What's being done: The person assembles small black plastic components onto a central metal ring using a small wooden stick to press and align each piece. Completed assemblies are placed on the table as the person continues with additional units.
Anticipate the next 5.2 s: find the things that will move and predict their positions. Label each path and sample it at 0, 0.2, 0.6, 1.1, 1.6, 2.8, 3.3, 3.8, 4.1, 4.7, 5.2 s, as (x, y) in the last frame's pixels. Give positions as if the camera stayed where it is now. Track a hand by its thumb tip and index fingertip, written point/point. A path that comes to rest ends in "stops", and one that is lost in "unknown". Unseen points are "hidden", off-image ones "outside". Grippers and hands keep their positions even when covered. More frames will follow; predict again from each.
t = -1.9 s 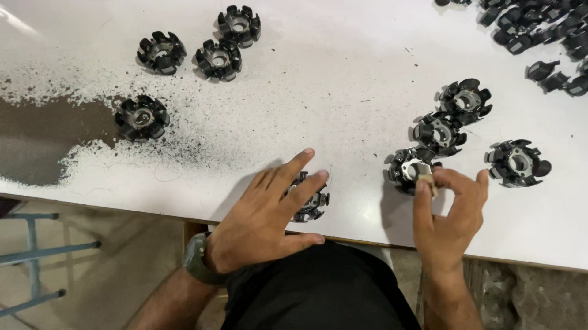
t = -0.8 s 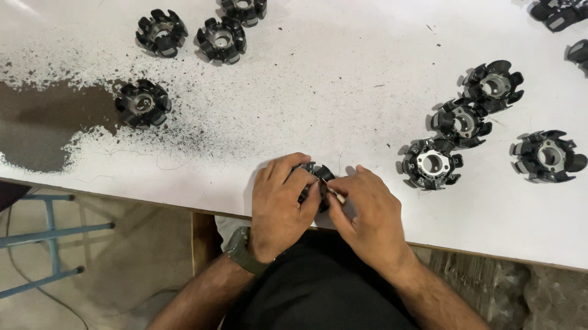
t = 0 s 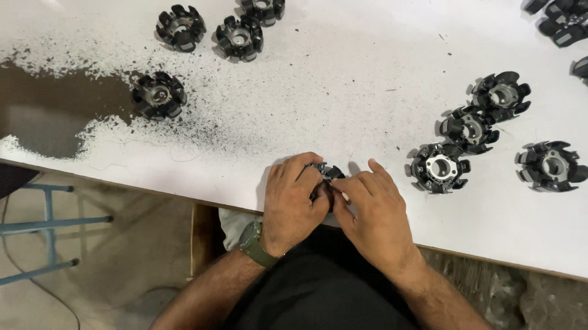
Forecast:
small wooden stick tool: (342, 193) (357, 194) (353, 189) (349, 196) (346, 199) (405, 198) (431, 193) (354, 197) (352, 199) (356, 198) (348, 200)
black stator with metal ring: (322, 186) (322, 187) (319, 188) (324, 193) (325, 193) (404, 171) (451, 155) stops
black stator with metal ring: (158, 95) (158, 95) (158, 95) (158, 95) (158, 95) (262, 147) (329, 177) (328, 187) stops
left hand: (321, 186)/(319, 183) (317, 186)/(313, 166) (315, 183)/(314, 173) (322, 180)/(321, 175) (315, 187)/(314, 180) (276, 182)/(265, 106) (344, 203)/(348, 178) (329, 190)/(328, 180) (330, 190)/(328, 181) (330, 189)/(324, 186) (326, 191)/(322, 186)
right hand: (336, 197)/(337, 185) (347, 193)/(352, 183) (344, 190)/(350, 179) (343, 200)/(346, 188) (339, 200)/(342, 189) (396, 197)/(402, 188) (427, 193)/(437, 187) (349, 199)/(355, 188) (346, 199)/(352, 187) (347, 199)/(354, 189) (343, 200)/(346, 190)

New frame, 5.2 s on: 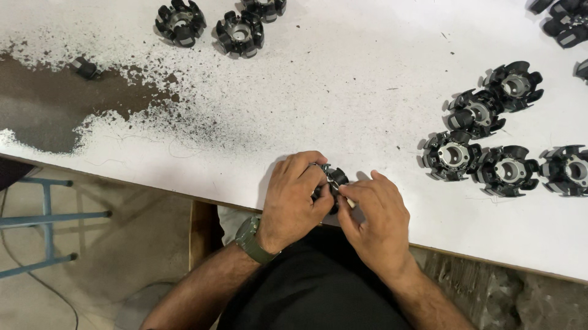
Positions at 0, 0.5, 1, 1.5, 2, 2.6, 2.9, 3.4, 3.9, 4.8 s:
small wooden stick tool: (346, 199) (342, 201) (355, 197) (358, 192) (358, 190) (352, 201) (351, 200) (336, 189) (379, 194) (425, 174)
black stator with metal ring: (325, 188) (322, 190) (322, 190) (323, 189) (326, 191) (329, 193) (328, 193) (325, 195) (405, 171) (451, 156)
black stator with metal ring: (240, 33) (240, 33) (240, 33) (240, 33) (240, 33) (240, 33) (240, 33) (240, 33) (240, 33) (317, 176)
left hand: (324, 189)/(321, 185) (322, 189)/(318, 186) (319, 182)/(318, 169) (322, 180)/(324, 169) (326, 185)/(330, 173) (323, 184)/(324, 172) (317, 188)/(320, 177) (316, 192)/(318, 180) (247, 77)/(218, 34) (337, 210)/(336, 125)
right hand: (342, 199)/(345, 189) (336, 200)/(338, 191) (347, 192)/(353, 185) (348, 189)/(355, 181) (349, 190)/(355, 182) (341, 199)/(345, 189) (341, 199)/(345, 190) (336, 196)/(338, 189) (376, 201)/(380, 194) (422, 178)/(429, 170)

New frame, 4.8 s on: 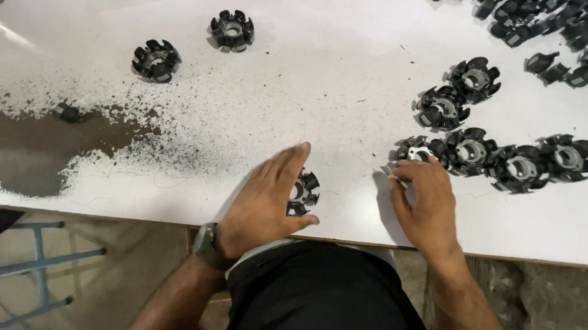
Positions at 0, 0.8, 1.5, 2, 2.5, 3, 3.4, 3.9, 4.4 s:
small wooden stick tool: (396, 178) (330, 211) (333, 221) (334, 221) (330, 221) (335, 218) (341, 214) (335, 218) (330, 219)
black stator with metal ring: (296, 192) (303, 205) (310, 212) stops
left hand: (317, 222)/(304, 142) (307, 209)/(305, 198) (315, 219)/(313, 209) (311, 210)/(307, 208) (305, 210)/(300, 207) (304, 210)/(299, 200) (303, 210)/(303, 199) (308, 204)/(307, 194) (302, 213)/(298, 208)
right hand: (394, 182)/(399, 174) (322, 212)/(325, 199) (326, 222)/(328, 212) (326, 222)/(330, 211) (323, 222)/(326, 210) (326, 214)/(330, 207) (330, 209)/(334, 202) (326, 221)/(328, 210) (324, 218)/(324, 209)

